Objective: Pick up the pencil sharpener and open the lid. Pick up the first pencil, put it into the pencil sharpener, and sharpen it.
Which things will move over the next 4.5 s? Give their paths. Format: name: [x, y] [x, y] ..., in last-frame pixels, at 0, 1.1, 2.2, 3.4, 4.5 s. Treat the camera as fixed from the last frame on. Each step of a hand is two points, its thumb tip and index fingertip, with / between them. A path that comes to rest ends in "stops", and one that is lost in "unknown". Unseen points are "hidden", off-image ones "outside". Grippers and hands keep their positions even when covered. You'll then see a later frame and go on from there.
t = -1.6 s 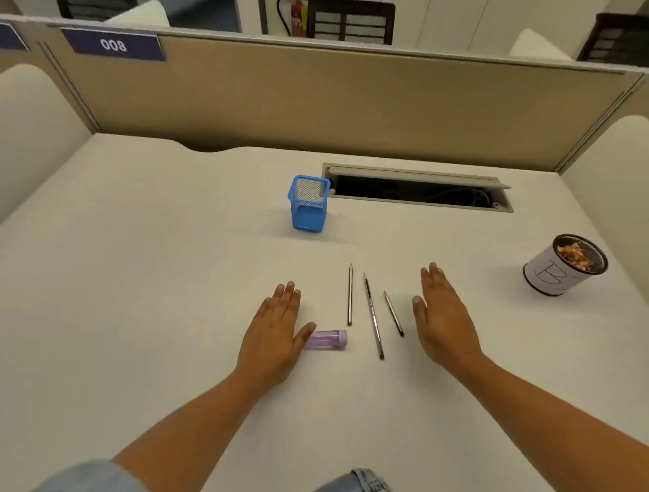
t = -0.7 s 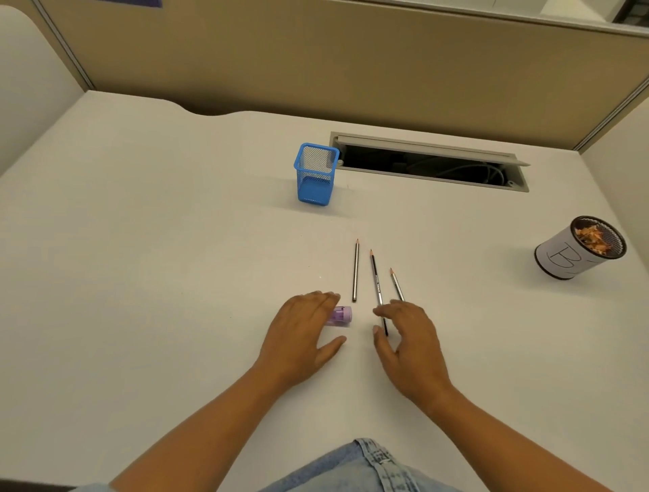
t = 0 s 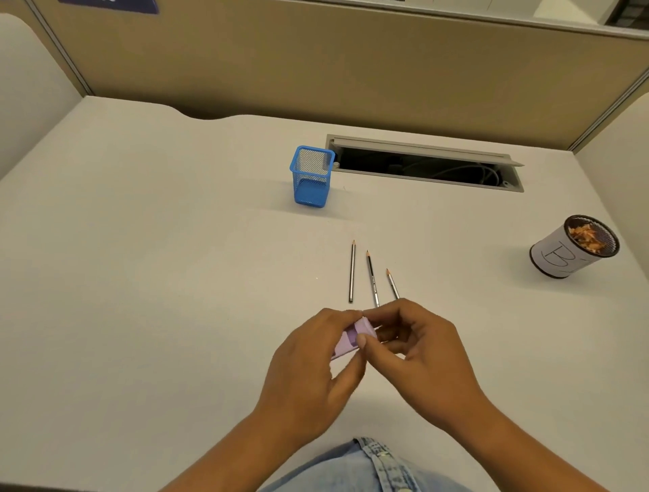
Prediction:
purple pencil sharpener: [352, 338] [343, 303] [324, 323] [324, 340] [325, 335]
long striped pencil: [376, 295] [376, 292] [415, 314] [410, 323] [407, 314]
left hand: [370, 348]/[369, 318] [338, 300]/[344, 289] [348, 329]/[346, 306] [367, 350]/[357, 326] [363, 340]/[354, 321]
right hand: [358, 333]/[360, 320] [374, 294]/[384, 291] [441, 318]/[427, 308] [421, 325]/[450, 327] [420, 316]/[439, 312]

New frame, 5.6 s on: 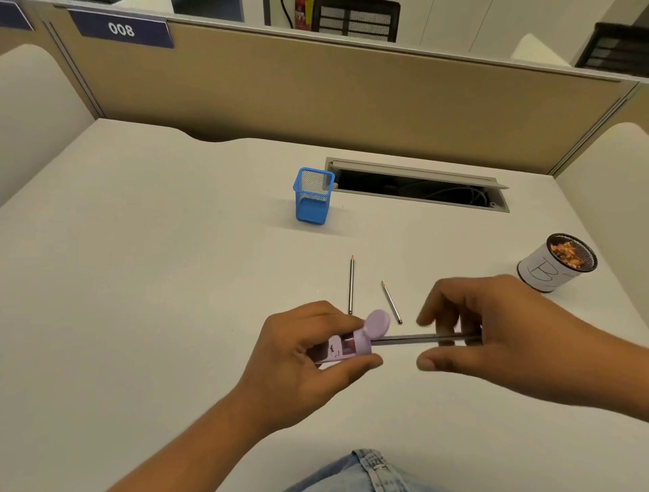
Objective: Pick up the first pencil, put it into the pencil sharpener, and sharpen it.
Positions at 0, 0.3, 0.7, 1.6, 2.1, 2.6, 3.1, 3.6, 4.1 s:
purple pencil sharpener: [342, 347] [340, 342] [339, 342] [341, 331] [338, 329] [348, 346] [343, 346] [319, 319] [318, 305]
long striped pencil: [421, 339] [413, 325] [412, 327] [409, 310] [412, 322] [402, 342] [393, 343] [400, 331] [380, 314]
left hand: [380, 354]/[370, 331] [377, 343]/[367, 329] [374, 346]/[366, 330] [379, 336]/[375, 324] [378, 339]/[369, 318] [377, 350]/[369, 322] [370, 355]/[366, 331] [348, 328]/[341, 309] [344, 308]/[341, 289]
right hand: [422, 354]/[431, 330] [413, 335]/[443, 339] [415, 334]/[435, 332] [422, 296]/[430, 287] [408, 330]/[420, 325] [398, 328]/[421, 337] [392, 323]/[421, 355] [397, 321]/[417, 357] [383, 315]/[376, 327]

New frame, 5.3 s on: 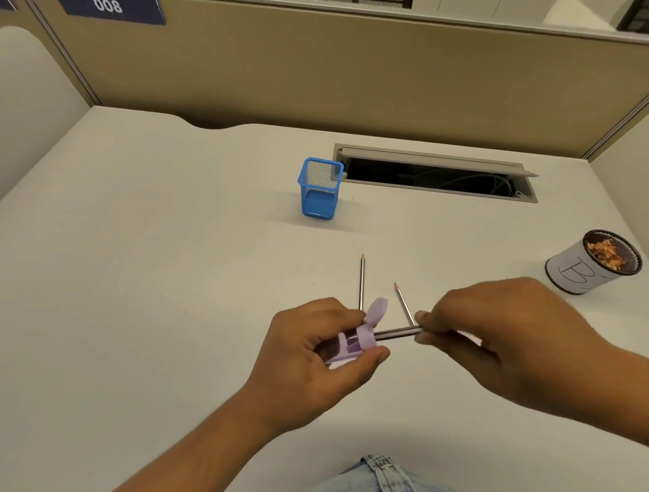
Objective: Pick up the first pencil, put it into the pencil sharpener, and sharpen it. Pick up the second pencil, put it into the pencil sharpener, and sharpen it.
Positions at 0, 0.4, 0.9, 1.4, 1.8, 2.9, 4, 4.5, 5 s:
purple pencil sharpener: [347, 343] [353, 358] [357, 381] [361, 383] [359, 366] [329, 333] [334, 347] [345, 354] [338, 365]
long striped pencil: [414, 331] [428, 343] [426, 379] [421, 379] [424, 354] [392, 308] stops
short striped pencil: [405, 305] [405, 305] [405, 305] [405, 305] [405, 305] [405, 305] [405, 305] [421, 296] [441, 355]
left hand: [382, 346]/[374, 330] [388, 365]/[379, 350] [391, 376]/[375, 367] [394, 377]/[381, 363] [397, 373]/[389, 360] [358, 333]/[352, 323] [359, 346]/[356, 332] [373, 356]/[367, 343] [381, 373]/[367, 352]
right hand: [416, 333]/[428, 344] [444, 353]/[455, 350] [423, 369]/[461, 384] [417, 361]/[472, 371] [440, 351]/[452, 346] [395, 311]/[395, 322] [414, 280]/[415, 276] [422, 306]/[428, 307] [443, 359]/[431, 345]

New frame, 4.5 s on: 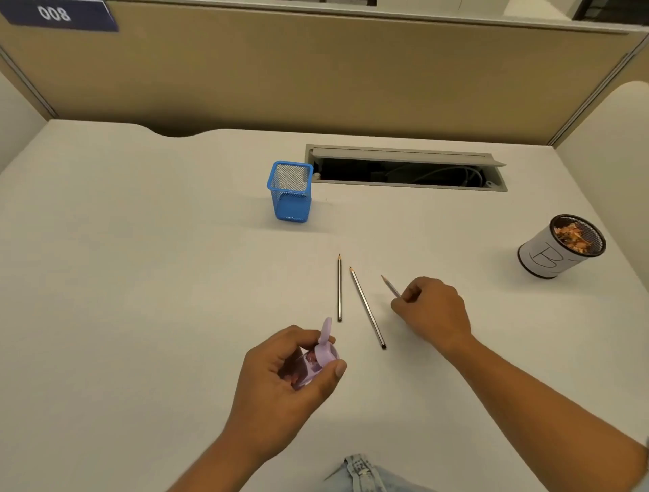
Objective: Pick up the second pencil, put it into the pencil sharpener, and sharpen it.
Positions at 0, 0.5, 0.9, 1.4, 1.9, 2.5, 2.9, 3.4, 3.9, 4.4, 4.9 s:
purple pencil sharpener: [313, 362] [302, 376] [309, 379] [315, 381] [319, 383] [315, 381] [335, 389] [325, 380] [319, 383] [323, 390] [292, 349]
short striped pencil: [396, 293] [385, 396] [385, 409] [367, 391] [369, 401] [372, 392] [367, 387] [362, 382] [362, 374] [362, 390] [387, 322]
left hand: [341, 362]/[335, 349] [344, 381]/[331, 360] [349, 386]/[336, 363] [358, 388]/[351, 370] [362, 397]/[355, 375] [363, 391]/[357, 369] [366, 389]/[349, 365] [365, 383]/[353, 362] [359, 390]/[355, 371] [350, 393]/[339, 375] [320, 345]/[319, 337]
right hand: [399, 302]/[404, 304] [406, 360]/[392, 348] [395, 372]/[383, 365] [378, 365]/[382, 366] [381, 372]/[390, 360] [380, 383]/[379, 370] [359, 362]/[399, 411] [361, 385]/[387, 394] [368, 376]/[381, 368] [346, 370]/[387, 410] [379, 317]/[369, 333]

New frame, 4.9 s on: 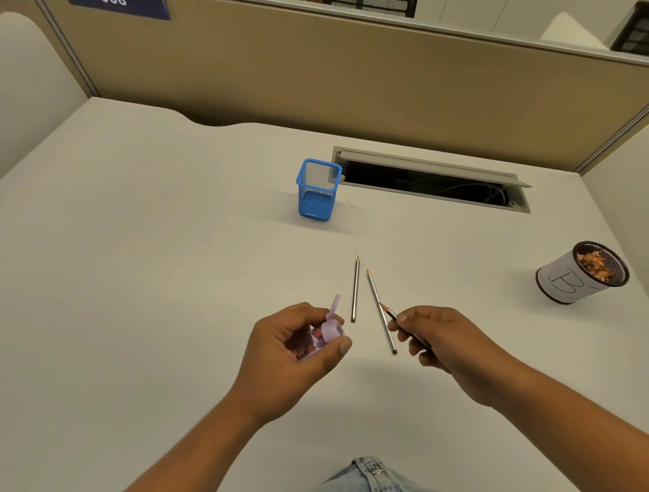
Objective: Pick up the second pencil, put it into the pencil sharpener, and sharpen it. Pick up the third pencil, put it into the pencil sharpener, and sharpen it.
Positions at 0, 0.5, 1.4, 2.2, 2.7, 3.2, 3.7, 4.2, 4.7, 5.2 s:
purple pencil sharpener: [318, 339] [318, 342] [309, 339] [274, 370] [309, 371] [338, 398] [332, 389] [326, 396] [346, 410] [337, 387]
short striped pencil: [406, 327] [403, 296] hidden [400, 308] stops
medium-length striped pencil: [355, 289] [355, 289] [355, 289] [375, 297] [394, 363] [422, 388] [407, 380] [411, 389] [405, 385] [399, 382]
left hand: [346, 338]/[346, 331] [339, 352]/[334, 329] [332, 341]/[329, 317] [306, 375]/[304, 337] [354, 388]/[345, 352] [386, 414]/[370, 384] [378, 420]/[348, 389] [368, 411]/[344, 399] [366, 408]/[359, 406] [380, 396]/[354, 385]
right hand: [399, 320]/[388, 335] [404, 302]/[402, 305] [371, 284]/[377, 281] [389, 308]/[368, 304] [440, 368]/[410, 352] [430, 387]/[443, 388] [415, 385]/[440, 374] [401, 398]/[416, 382] [390, 397]/[439, 416] [394, 390]/[436, 394]

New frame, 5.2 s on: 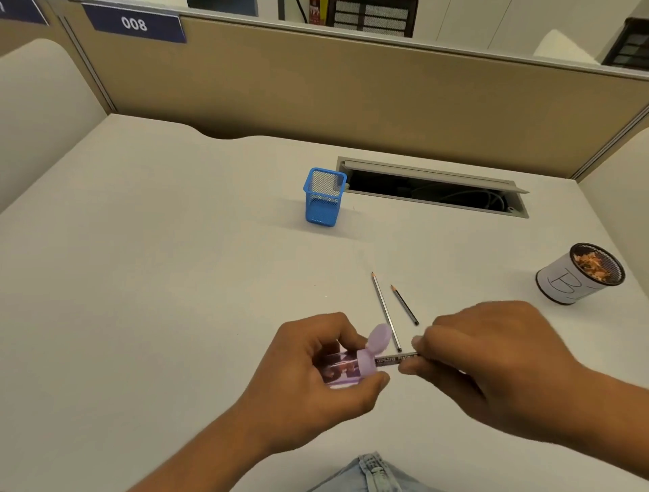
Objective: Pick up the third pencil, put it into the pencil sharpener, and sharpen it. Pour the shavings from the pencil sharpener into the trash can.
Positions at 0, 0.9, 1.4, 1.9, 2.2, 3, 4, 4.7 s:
purple pencil sharpener: [347, 366] [355, 372] [340, 351] [326, 320] [322, 323] [334, 329] [385, 344] [497, 302]
medium-length striped pencil: [404, 358] [402, 358] [402, 359] [374, 300] [361, 300] [371, 307] stops
left hand: [386, 374]/[362, 364] [378, 373]/[361, 364] [360, 358]/[343, 350] [348, 317]/[345, 309] [344, 321]/[343, 306] [354, 329]/[355, 311] [352, 283]/[398, 320] [499, 330]/[514, 298]
right hand: [399, 369]/[438, 374] [398, 373]/[410, 383] [392, 346]/[422, 388] [378, 305]/[375, 312] [365, 302]/[366, 305] [371, 278]/[364, 279] [389, 344]/[418, 350] [505, 289]/[508, 288]

